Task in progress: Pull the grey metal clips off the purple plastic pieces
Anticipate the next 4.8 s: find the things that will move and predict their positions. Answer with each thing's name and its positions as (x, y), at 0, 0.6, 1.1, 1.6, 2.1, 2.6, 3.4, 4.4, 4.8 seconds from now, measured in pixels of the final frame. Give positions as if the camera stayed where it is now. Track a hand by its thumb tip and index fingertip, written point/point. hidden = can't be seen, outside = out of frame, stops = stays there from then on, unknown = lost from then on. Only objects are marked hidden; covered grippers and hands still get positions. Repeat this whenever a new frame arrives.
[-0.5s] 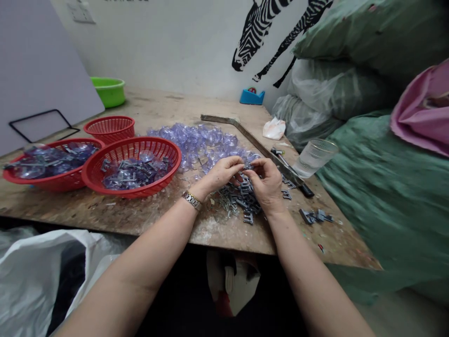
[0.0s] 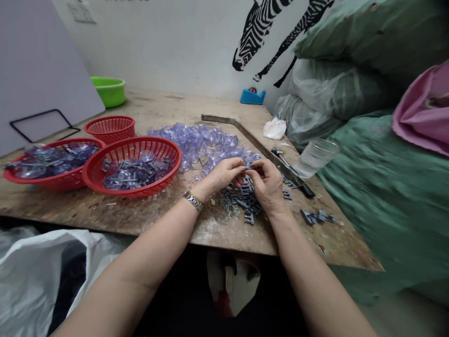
purple plastic piece with grey clip: (248, 167) (225, 141) hidden hidden hidden hidden hidden hidden hidden
left hand: (246, 169)/(243, 173) (222, 139)/(222, 146) (163, 109)/(179, 124) (230, 148)/(226, 154) (235, 167)/(234, 169) (234, 173)/(237, 170) (238, 168)/(236, 166) stops
right hand: (248, 169)/(250, 169) (250, 168)/(249, 167) (232, 183)/(232, 182) (236, 184)/(235, 187) (243, 175)/(241, 175) (245, 172)/(244, 171) (240, 174)/(241, 176) (242, 172)/(246, 170) (244, 171)/(243, 168)

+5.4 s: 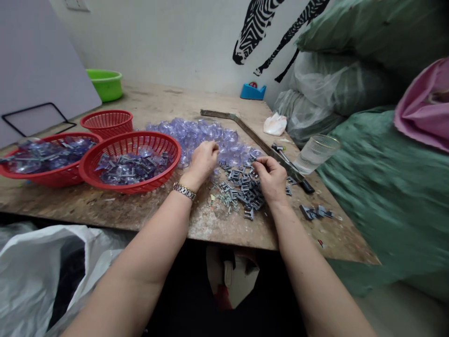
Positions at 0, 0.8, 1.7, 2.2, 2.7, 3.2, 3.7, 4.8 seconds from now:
grey metal clip: (253, 162) (248, 161) (241, 165) (243, 163) (248, 162) (246, 164) (248, 161) (249, 160)
translucent purple plastic piece: hidden hidden (232, 166) (235, 165) (241, 168) (239, 165) (242, 166) (242, 162)
left hand: (217, 152)/(220, 154) (215, 161)/(217, 165) (234, 162)/(232, 160) (237, 161)/(234, 164) (247, 164)/(242, 168) (238, 158)/(237, 160) (247, 162)/(241, 164) (242, 157)/(239, 161)
right hand: (254, 163)/(253, 164) (249, 166)/(248, 167) (242, 168)/(244, 171) (242, 166)/(246, 170) (245, 164)/(249, 167) (247, 164)/(249, 169) stops

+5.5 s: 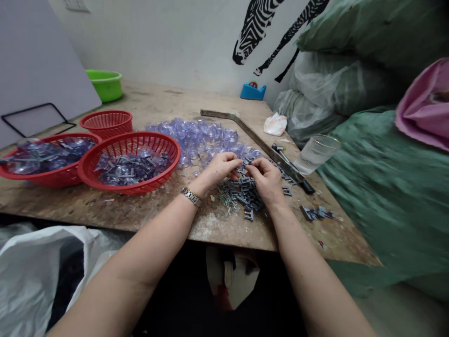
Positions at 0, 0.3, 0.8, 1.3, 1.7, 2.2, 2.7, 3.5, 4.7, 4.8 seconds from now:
grey metal clip: (247, 162) (247, 163) (247, 164) (246, 164) (247, 165) (250, 163) (249, 161) (207, 127) hidden hidden
translucent purple plastic piece: (242, 166) (243, 168) (243, 169) (242, 169) (244, 168) (246, 167) (245, 166) (204, 123) hidden hidden
left hand: (242, 162)/(238, 167) (242, 165)/(238, 170) (242, 164)/(238, 168) (242, 165)/(239, 170) (244, 166)/(240, 171) (248, 167)/(244, 172) (249, 164)/(243, 170) (202, 125)/(198, 135) (239, 213)/(234, 193) (243, 217)/(237, 194)
right hand: (246, 166)/(249, 170) (248, 168)/(250, 174) (247, 167)/(250, 171) (242, 169)/(242, 165) (243, 168)/(247, 169) (246, 166)/(251, 170) (246, 165)/(247, 164) (250, 166)/(247, 164) (275, 218)/(267, 215) (272, 219)/(265, 216)

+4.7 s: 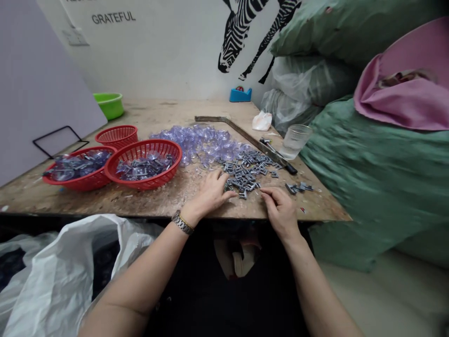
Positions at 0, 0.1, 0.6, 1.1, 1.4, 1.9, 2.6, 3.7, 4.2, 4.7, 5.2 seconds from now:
translucent purple plastic piece: hidden hidden hidden hidden hidden hidden hidden (256, 173) (222, 148) stops
left hand: (235, 194)/(229, 179) (238, 197)/(233, 181) (247, 192)/(245, 182) (255, 189)/(256, 183) (255, 183)/(249, 184) (259, 170)/(259, 172) (256, 166)/(257, 169) (260, 171)/(253, 172) (224, 137)/(221, 142) (219, 138)/(217, 143) (221, 140)/(219, 144)
right hand: (263, 193)/(258, 192) (261, 194)/(256, 194) (258, 196)/(252, 196) (257, 196)/(252, 198) (257, 196)/(252, 198) (257, 197)/(252, 197) (264, 192)/(261, 187) (259, 170)/(258, 177) (248, 161)/(244, 162) (247, 154)/(243, 152) (240, 154)/(240, 153)

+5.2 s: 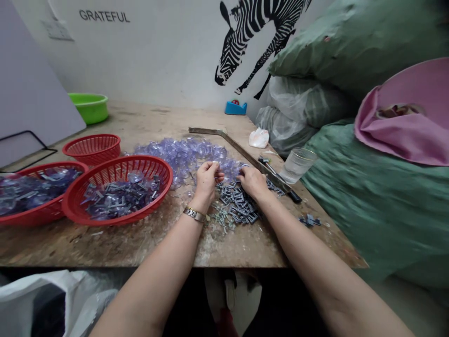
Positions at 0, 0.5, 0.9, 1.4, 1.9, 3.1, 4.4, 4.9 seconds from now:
translucent purple plastic piece: (219, 170) (215, 169) (214, 169) (215, 169) (217, 170) (209, 166) (228, 171) (235, 175)
left hand: (219, 162)/(217, 167) (217, 162)/(215, 167) (215, 161)/(213, 166) (215, 162)/(214, 167) (219, 163)/(215, 168) (210, 160)/(208, 164) (230, 167)/(225, 171) (237, 172)/(230, 175)
right hand: (238, 176)/(237, 174) (242, 184)/(239, 185) (242, 189)/(240, 191) (246, 182)/(242, 184) (246, 180)/(242, 181) (229, 180)/(227, 176) (242, 172)/(242, 174) (241, 173)/(239, 174)

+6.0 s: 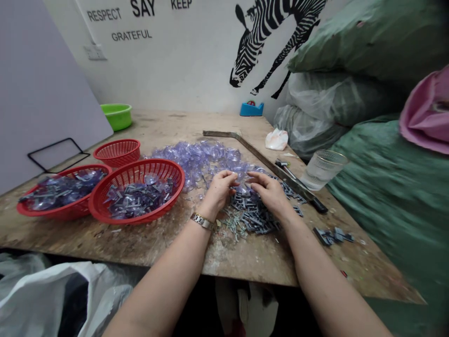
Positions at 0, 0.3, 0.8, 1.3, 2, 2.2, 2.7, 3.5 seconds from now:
translucent purple plastic piece: (241, 179) (248, 179) (249, 181) (239, 180) (233, 182) (233, 182) (233, 181) (249, 185)
left hand: (240, 175)/(236, 178) (245, 175)/(240, 177) (250, 179)/(243, 180) (238, 174)/(234, 178) (234, 177)/(232, 181) (234, 176)/(232, 180) (235, 174)/(232, 178) (251, 182)/(244, 183)
right hand: (251, 186)/(245, 174) (254, 180)/(253, 177) (250, 182)/(250, 183) (250, 185)/(247, 187) (235, 205)/(238, 202) (235, 206)/(236, 201) (237, 199)/(241, 201) (257, 176)/(259, 175)

